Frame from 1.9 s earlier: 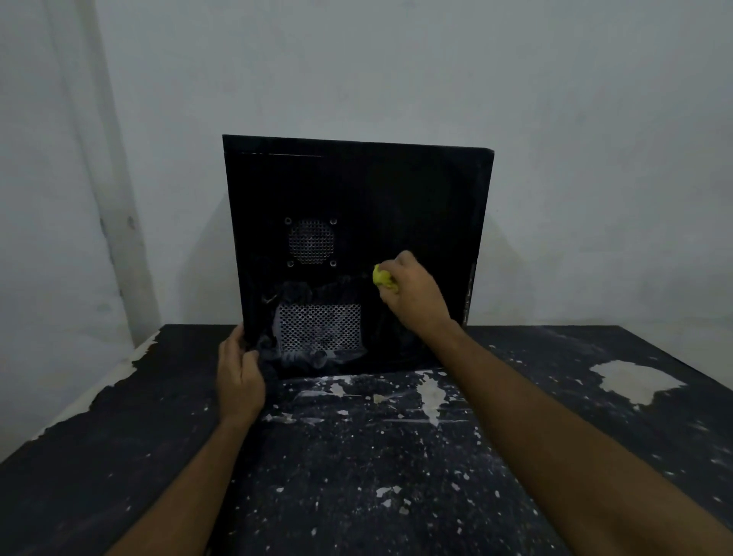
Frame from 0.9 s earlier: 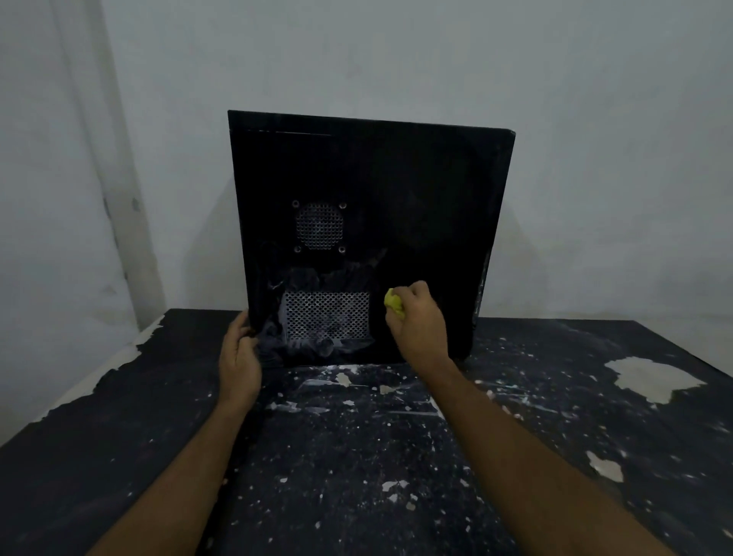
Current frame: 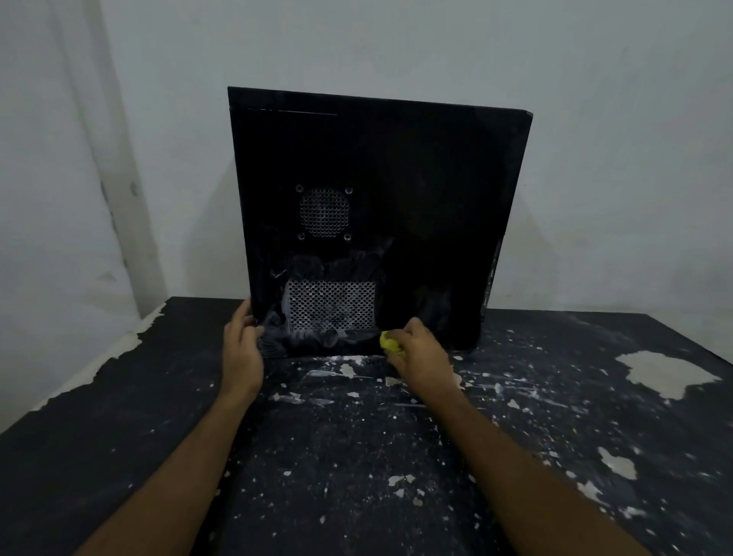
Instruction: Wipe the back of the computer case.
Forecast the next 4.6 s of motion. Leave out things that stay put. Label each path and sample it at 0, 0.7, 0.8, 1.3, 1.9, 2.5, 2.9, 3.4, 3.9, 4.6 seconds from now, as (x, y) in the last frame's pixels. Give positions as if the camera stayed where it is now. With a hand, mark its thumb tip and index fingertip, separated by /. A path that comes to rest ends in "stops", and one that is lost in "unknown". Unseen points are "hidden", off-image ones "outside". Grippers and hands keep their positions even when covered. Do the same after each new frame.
yellow cleaning cloth: (391, 343) (457, 336) (421, 339) (403, 339) (455, 323) (415, 322) (449, 310) (419, 315) (422, 292) (427, 272)
right hand: (388, 355)/(389, 337) (446, 345)/(457, 333) (415, 350)/(420, 333) (398, 349)/(402, 332) (451, 325)/(458, 316) (411, 326)/(416, 308) (441, 311)/(448, 300) (418, 321)/(419, 302) (418, 300)/(420, 282) (420, 284)/(424, 266)

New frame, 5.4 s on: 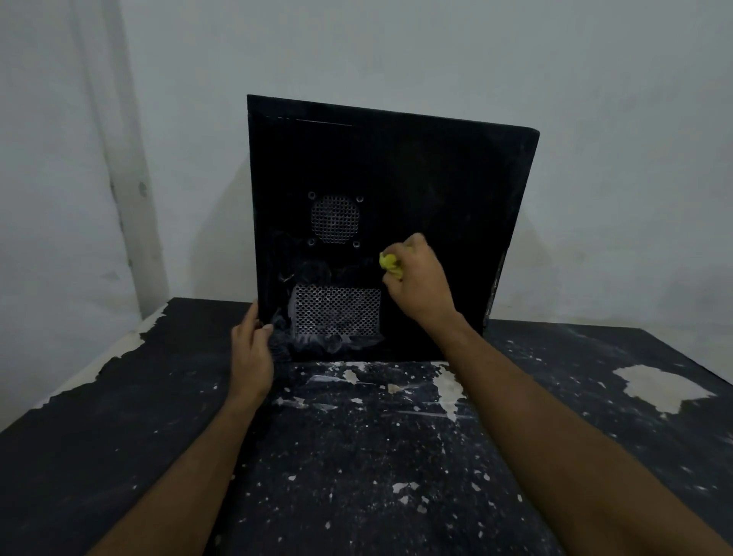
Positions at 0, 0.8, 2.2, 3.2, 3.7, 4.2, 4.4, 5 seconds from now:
yellow cleaning cloth: (391, 264) (390, 310) (378, 346) (344, 357) (326, 364) (360, 340) (341, 333) (248, 327)
left hand: (261, 325)/(257, 301) (262, 325)/(256, 301) (261, 326)/(257, 300) (258, 328)/(258, 300) (249, 325)/(261, 309) (339, 349)/(336, 344) (353, 338)/(343, 322) (259, 332)/(244, 318)
right hand: (391, 276)/(388, 257) (397, 321)/(384, 302) (383, 365)/(375, 343) (360, 377)/(353, 367) (346, 366)/(335, 359) (354, 352)/(368, 326) (345, 351)/(351, 337) (424, 350)/(426, 346)

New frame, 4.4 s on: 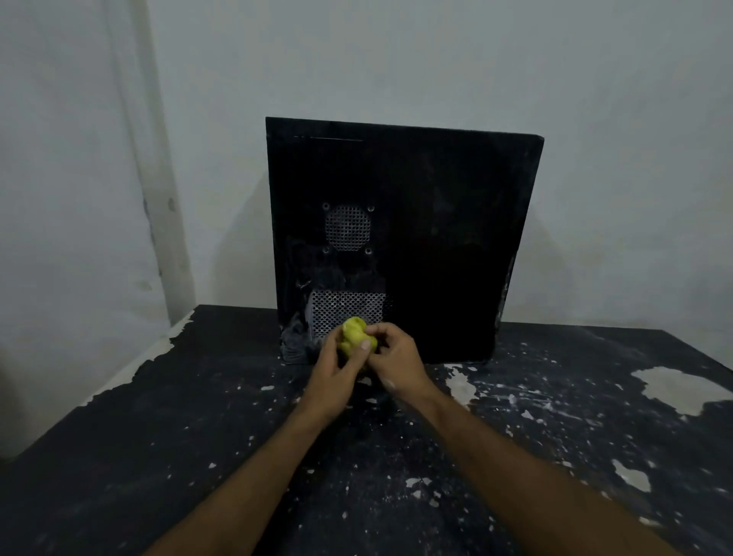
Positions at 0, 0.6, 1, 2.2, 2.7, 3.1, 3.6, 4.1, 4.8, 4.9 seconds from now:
yellow cleaning cloth: (355, 336) (268, 331) (284, 360) (299, 355) (322, 358) (320, 354) (323, 353) (317, 351) (286, 330) (275, 315)
left hand: (366, 340)/(357, 326) (278, 336)/(265, 322) (290, 372)/(286, 354) (304, 362)/(289, 359) (326, 365)/(313, 362) (324, 363)/(312, 360) (333, 357)/(314, 348) (320, 366)/(309, 351) (295, 335)/(281, 329) (285, 325)/(273, 318)
right hand: (359, 353)/(365, 340) (436, 352)/(439, 348) (432, 354)/(435, 352) (480, 337)/(500, 332) (472, 337)/(491, 331) stops

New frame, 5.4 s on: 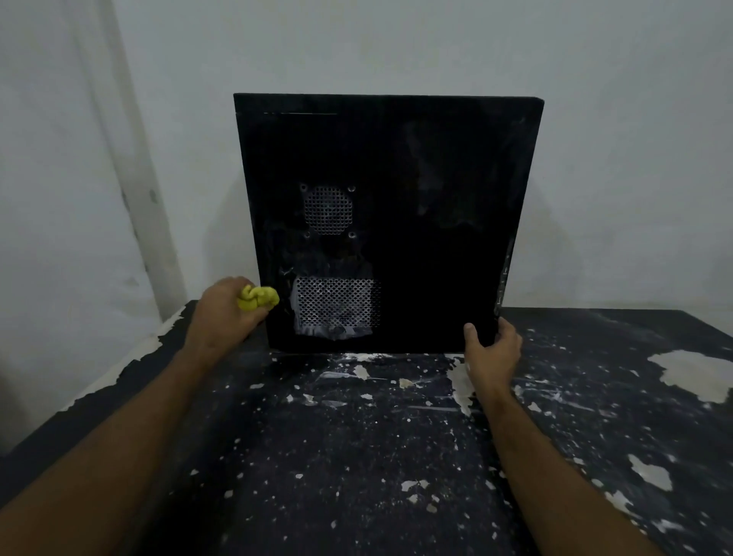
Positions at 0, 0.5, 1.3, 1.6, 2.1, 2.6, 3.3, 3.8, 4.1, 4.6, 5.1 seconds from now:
yellow cleaning cloth: (258, 298) (262, 268) (277, 243) (289, 272) (287, 294) (280, 305) (305, 335) (305, 283) (291, 257) (306, 278) (289, 222)
left hand: (269, 304)/(252, 303) (281, 276)/(259, 278) (278, 255)/(272, 236) (291, 281)/(284, 265) (290, 304)/(284, 293) (278, 322)/(274, 302) (298, 347)/(302, 328) (304, 296)/(300, 278) (291, 273)/(284, 253) (299, 293)/(299, 272) (294, 232)/(281, 221)

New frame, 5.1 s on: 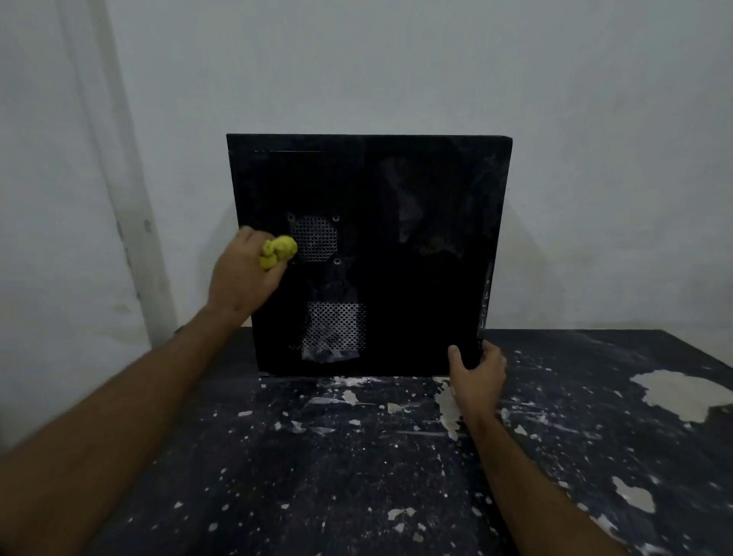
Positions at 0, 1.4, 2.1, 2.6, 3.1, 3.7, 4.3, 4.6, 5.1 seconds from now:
yellow cleaning cloth: (278, 251) (311, 348) (328, 352) (315, 313) (310, 280) (306, 245) (297, 205) (319, 219) (342, 301)
left hand: (283, 260)/(271, 250) (305, 366)/(304, 344) (325, 368)/(321, 349) (321, 324)/(308, 315) (322, 286)/(304, 285) (318, 251)/(297, 248) (310, 212)/(288, 209) (327, 226)/(308, 221) (342, 311)/(335, 297)

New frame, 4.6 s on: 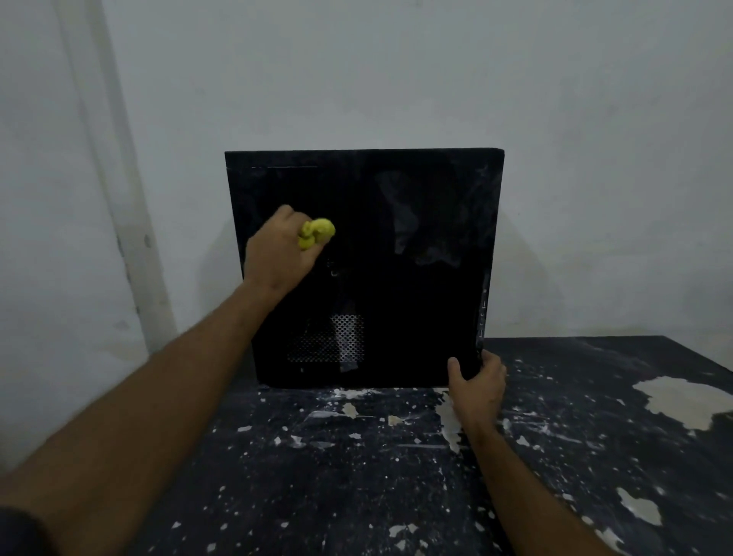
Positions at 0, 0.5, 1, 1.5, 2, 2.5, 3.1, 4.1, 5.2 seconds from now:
yellow cleaning cloth: (316, 233) (341, 313) (346, 349) (341, 350) (356, 322) (353, 291) (312, 236) (234, 198) (400, 238)
left hand: (324, 239)/(306, 234) (341, 324)/(333, 309) (345, 360)/(340, 345) (336, 368)/(330, 353) (353, 336)/(343, 325) (348, 305)/(339, 291) (320, 239)/(300, 236) (243, 197)/(224, 206) (412, 238)/(391, 234)

